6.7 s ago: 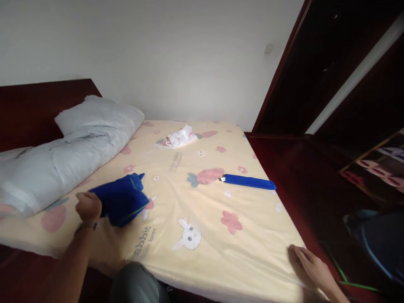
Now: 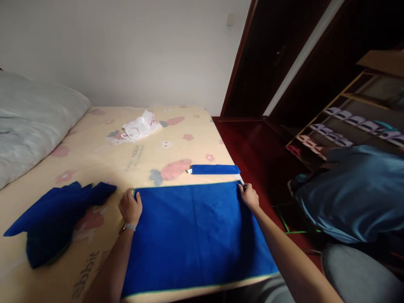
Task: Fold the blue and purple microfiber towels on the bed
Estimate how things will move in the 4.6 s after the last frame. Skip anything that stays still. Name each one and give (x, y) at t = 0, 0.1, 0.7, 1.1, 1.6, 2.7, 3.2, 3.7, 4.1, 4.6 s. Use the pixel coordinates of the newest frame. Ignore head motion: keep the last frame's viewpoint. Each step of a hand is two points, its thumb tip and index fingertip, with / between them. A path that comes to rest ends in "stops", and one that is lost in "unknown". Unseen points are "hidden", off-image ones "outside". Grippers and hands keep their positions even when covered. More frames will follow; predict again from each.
blue microfiber towel with green trim: (194, 231) (195, 232) (195, 234) (188, 233) (181, 237) (155, 251) (150, 288) outside (195, 228) (194, 227)
left hand: (138, 194)/(134, 190) (139, 202)/(134, 194) (206, 285)/(210, 271) (278, 267)/(277, 258) (223, 276)/(219, 261) (118, 302)/outside outside unknown
right hand: (240, 185)/(244, 186) (243, 189)/(248, 189) (277, 257)/(273, 252) (249, 192)/(247, 191) (222, 177)/(218, 177) (130, 195)/(135, 194) (233, 211)/(234, 205) (323, 244)/(315, 233) (233, 203)/(233, 206) (247, 251)/(251, 259)

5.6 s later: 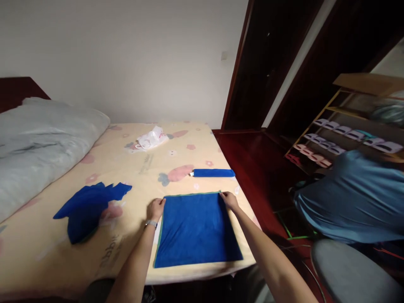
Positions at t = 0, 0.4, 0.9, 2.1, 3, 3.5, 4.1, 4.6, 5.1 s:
left hand: (164, 199)/(164, 203) (164, 194)/(164, 196) (169, 258)/(175, 244) (188, 267)/(191, 252) (156, 261)/(168, 249) (159, 263)/(167, 255) (160, 247)/(162, 243) (160, 241)/(161, 239) (160, 245)/(161, 242)
right hand: (221, 193)/(220, 195) (220, 189)/(222, 191) (234, 249)/(227, 240) (204, 264)/(200, 248) (235, 255)/(227, 246) (236, 258)/(228, 249) (234, 240)/(230, 237) (233, 233)/(234, 232) (233, 237)/(236, 237)

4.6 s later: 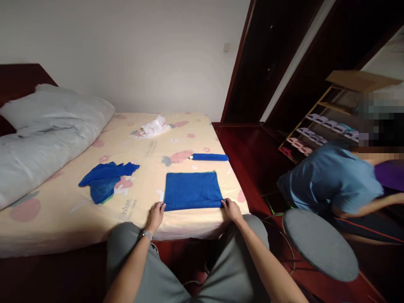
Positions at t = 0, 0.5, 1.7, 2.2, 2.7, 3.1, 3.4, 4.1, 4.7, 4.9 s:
left hand: (165, 204)/(165, 204) (165, 207)/(165, 206) (165, 205)/(164, 205) (162, 205)/(162, 202) (179, 211)/(181, 200) (178, 217)/(178, 204) (172, 219)/(171, 205) (164, 213)/(168, 206) stops
right hand: (223, 200)/(223, 201) (222, 203)/(224, 204) (223, 203)/(225, 204) (225, 203)/(226, 200) (210, 209)/(207, 202) (196, 215)/(197, 203) (215, 215)/(214, 203) (219, 213)/(214, 202) (222, 208)/(216, 202) (223, 209)/(216, 202)

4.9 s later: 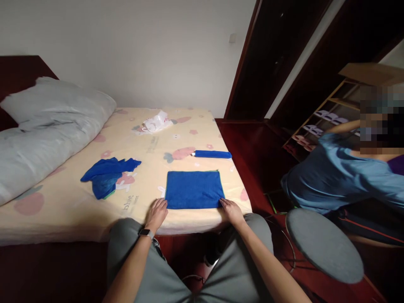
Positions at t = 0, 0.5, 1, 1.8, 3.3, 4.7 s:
left hand: (165, 208)/(171, 203) (163, 208)/(169, 205) (165, 206)/(166, 204) (167, 201)/(163, 196) (188, 211)/(191, 198) (163, 207)/(172, 200)
right hand: (225, 207)/(218, 200) (227, 209)/(220, 203) (226, 203)/(223, 201) (226, 197)/(224, 197) (203, 207)/(201, 195) (226, 204)/(218, 196)

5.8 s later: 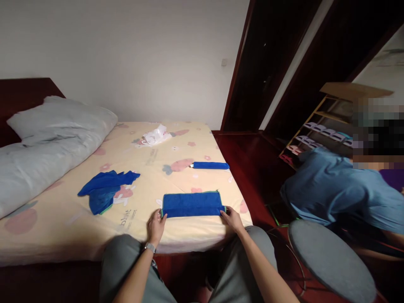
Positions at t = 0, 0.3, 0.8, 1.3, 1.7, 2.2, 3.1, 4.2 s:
left hand: (166, 214)/(161, 209) (163, 212)/(162, 211) (163, 213)/(162, 207) (187, 224)/(188, 210) (166, 224)/(170, 212) (162, 216)/(167, 210) (164, 203)/(164, 199) (171, 207)/(175, 196)
right hand: (222, 209)/(222, 207) (225, 207)/(223, 207) (225, 208)/(227, 206) (200, 224)/(198, 210) (225, 218)/(216, 208) (224, 211)/(222, 203) (220, 201)/(221, 203) (216, 204)/(211, 194)

